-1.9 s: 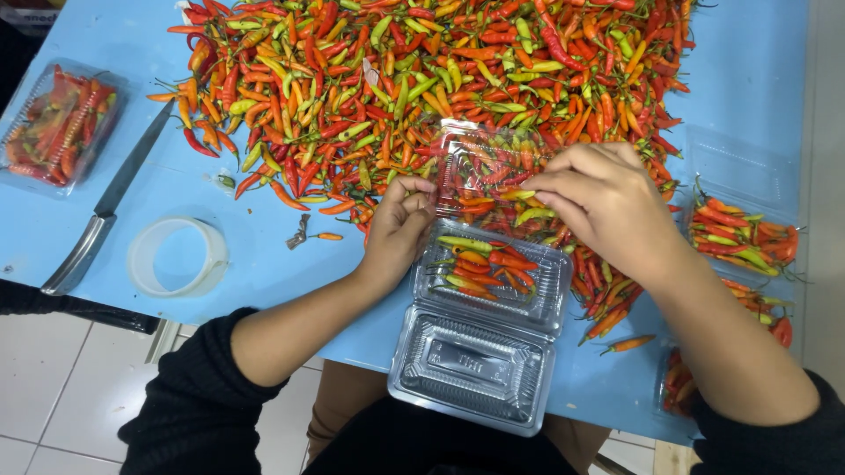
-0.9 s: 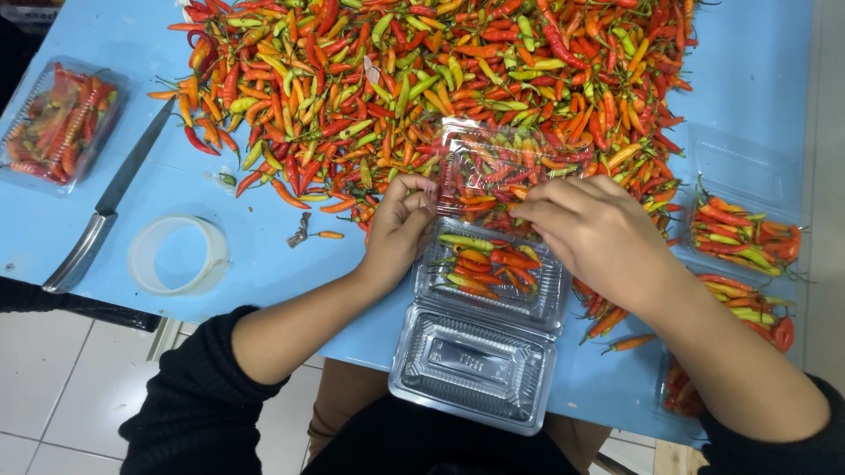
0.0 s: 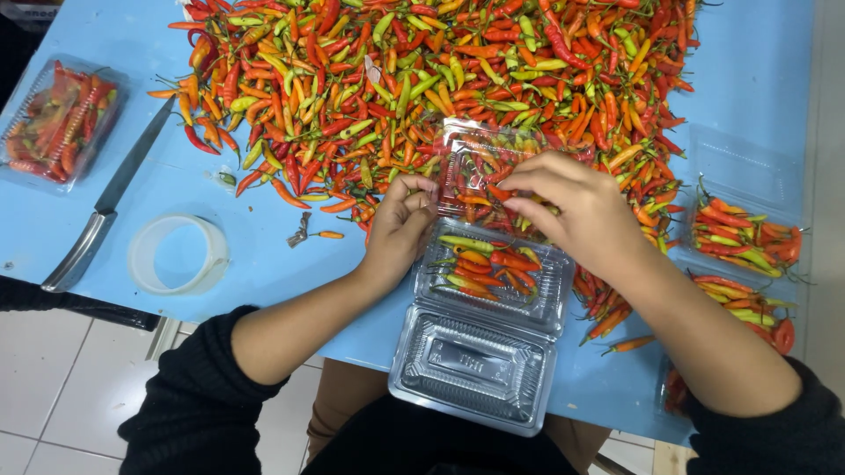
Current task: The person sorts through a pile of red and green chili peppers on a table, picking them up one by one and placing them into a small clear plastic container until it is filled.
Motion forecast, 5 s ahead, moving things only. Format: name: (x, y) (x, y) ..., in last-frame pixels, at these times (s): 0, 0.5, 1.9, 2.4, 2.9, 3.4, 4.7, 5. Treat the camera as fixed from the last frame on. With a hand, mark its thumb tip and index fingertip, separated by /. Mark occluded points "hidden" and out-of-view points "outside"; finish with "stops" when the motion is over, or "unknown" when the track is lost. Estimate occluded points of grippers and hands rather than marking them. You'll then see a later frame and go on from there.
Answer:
small orange-red chili: (500, 194) (533, 283) (525, 281) (511, 289) hidden hidden hidden hidden
right hand: (507, 198)/(499, 188) (575, 274)/(558, 291) (566, 260)/(553, 267) (530, 265)/(535, 269) (512, 279)/(513, 278) (608, 288)/(591, 287) (496, 296)/(500, 295) (512, 296)/(513, 296)

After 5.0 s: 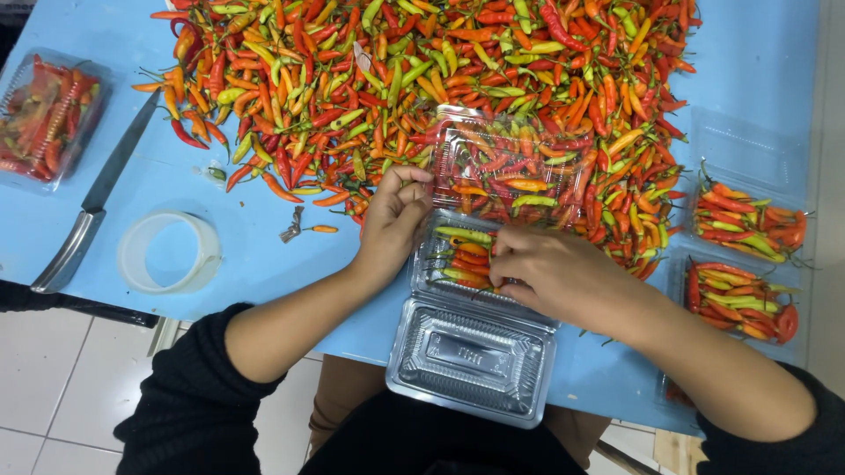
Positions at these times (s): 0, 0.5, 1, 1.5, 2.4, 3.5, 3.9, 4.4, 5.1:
curved light green chili: (533, 201) (533, 201) (533, 201) (522, 197) (526, 215) (500, 269) (489, 274) stops
yellow-orange chili: (527, 185) (527, 185) (527, 185) (527, 185) (530, 209) (515, 267) (517, 246) (514, 263) (504, 267)
right hand: (508, 288)/(509, 287) (499, 275)/(501, 273) (512, 283)/(513, 280) (536, 226)/(531, 211) (537, 225)/(532, 209) (514, 278)/(510, 262) (521, 259)/(517, 242) (513, 272)/(510, 254) (496, 276)/(496, 264)

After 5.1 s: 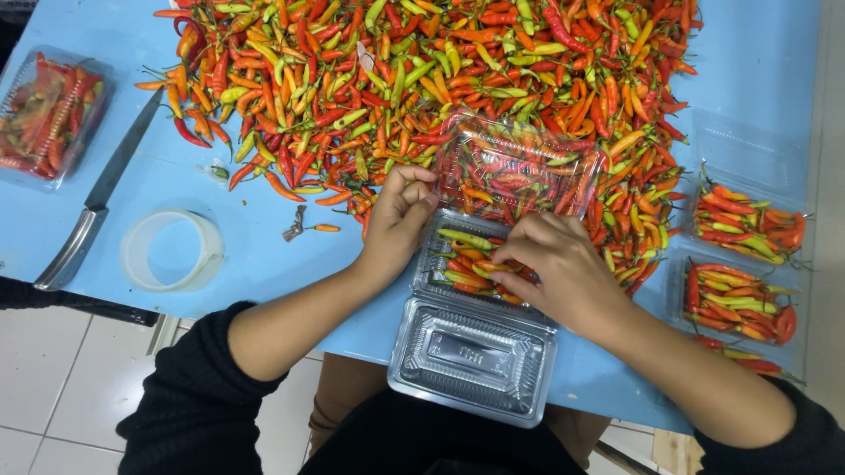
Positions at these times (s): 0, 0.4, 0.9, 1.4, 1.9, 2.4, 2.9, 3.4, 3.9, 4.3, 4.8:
small orange chili: (478, 195) (478, 195) (466, 204) (470, 227) (440, 263) (433, 269) (439, 260) stops
right hand: (498, 276)/(498, 264) (506, 275)/(493, 265) (474, 211)/(456, 197) (465, 237)/(454, 228) (450, 259)/(436, 251) (443, 255)/(436, 261) (505, 178)/(495, 172) (505, 111)/(491, 57) (505, 119)/(487, 71) (505, 118)/(490, 77) (515, 115)/(513, 87)

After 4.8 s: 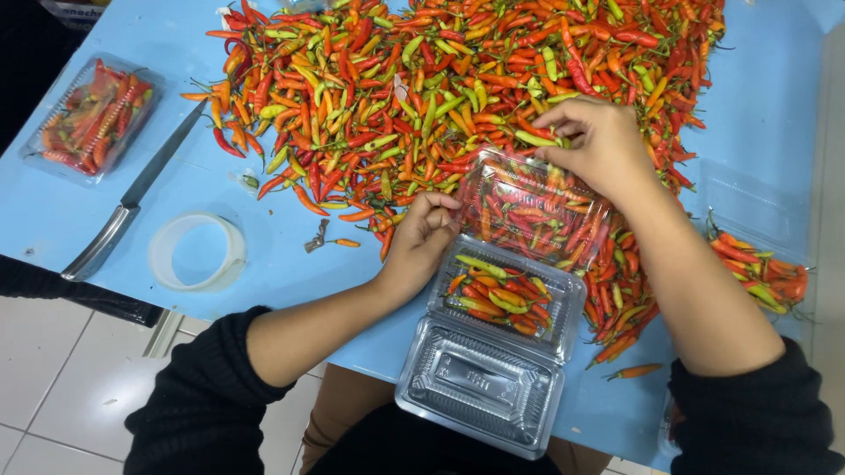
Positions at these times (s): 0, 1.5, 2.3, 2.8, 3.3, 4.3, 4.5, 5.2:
long light green chili: (536, 139) (581, 117) (526, 199) (467, 263) (497, 252) (478, 262) (484, 258) (500, 279)
plump red-orange chili: hidden (574, 147) (530, 231) (472, 282) (501, 278) (482, 281) (478, 272) (478, 272)
right hand: (536, 153)/(536, 128) (580, 128)/(580, 112) (547, 209)/(528, 198) (482, 261)/(465, 252) (514, 253)/(494, 245) (491, 264)/(484, 256) (499, 263)/(488, 254) (508, 280)/(496, 271)

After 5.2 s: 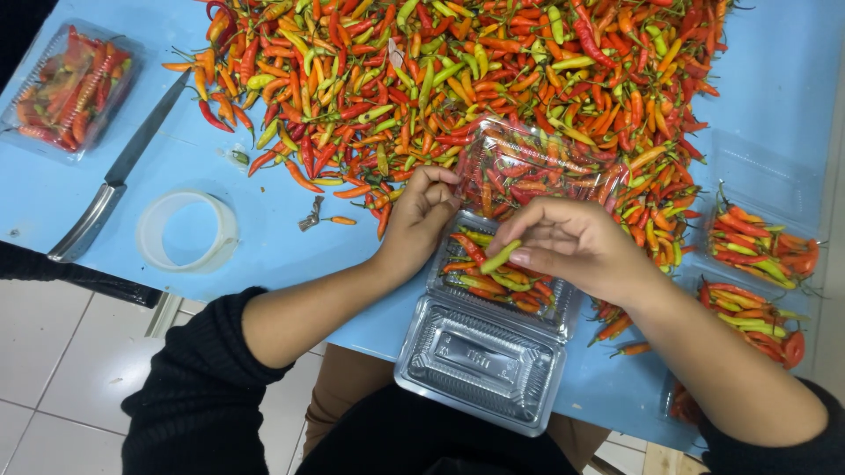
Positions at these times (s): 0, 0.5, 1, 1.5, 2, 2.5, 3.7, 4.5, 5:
long light green chili: (500, 256) (464, 267) (454, 259) (455, 255) (458, 238) (462, 247) (468, 252) stops
right hand: (508, 257)/(496, 247) (464, 263)/(461, 245) (459, 280)/(451, 260) (458, 277)/(451, 257) (472, 264)/(461, 253) (477, 266)/(471, 261) (643, 124)/(639, 112) (509, 94)/(493, 85) (511, 125)/(484, 87)

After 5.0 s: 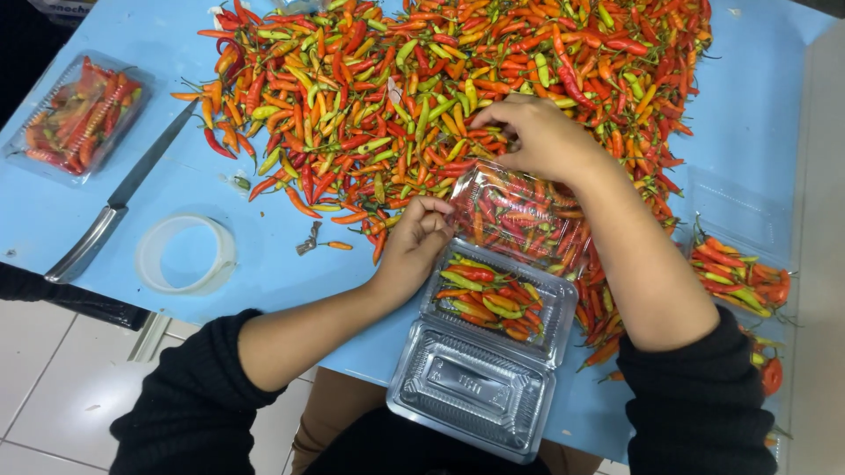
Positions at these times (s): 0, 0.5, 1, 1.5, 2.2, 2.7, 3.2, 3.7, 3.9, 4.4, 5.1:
slender red chili: hidden (487, 135) (528, 99) (491, 269) (474, 286) (474, 295) (474, 295) (474, 295) (474, 295) hidden hidden
orange chili with green end: hidden (505, 131) (545, 92) (504, 254) (491, 281) (482, 276) (498, 260) (482, 259) (473, 268) (482, 288) (484, 288)
right hand: (502, 161)/(477, 126) (500, 146)/(495, 131) (543, 106)/(553, 90) (508, 278)/(502, 254) (480, 292)/(480, 286) (483, 281)/(478, 276) (501, 265)/(495, 257) (485, 270)/(488, 254) (473, 279)/(478, 262) (477, 299)/(477, 282) (481, 295)/(475, 283)

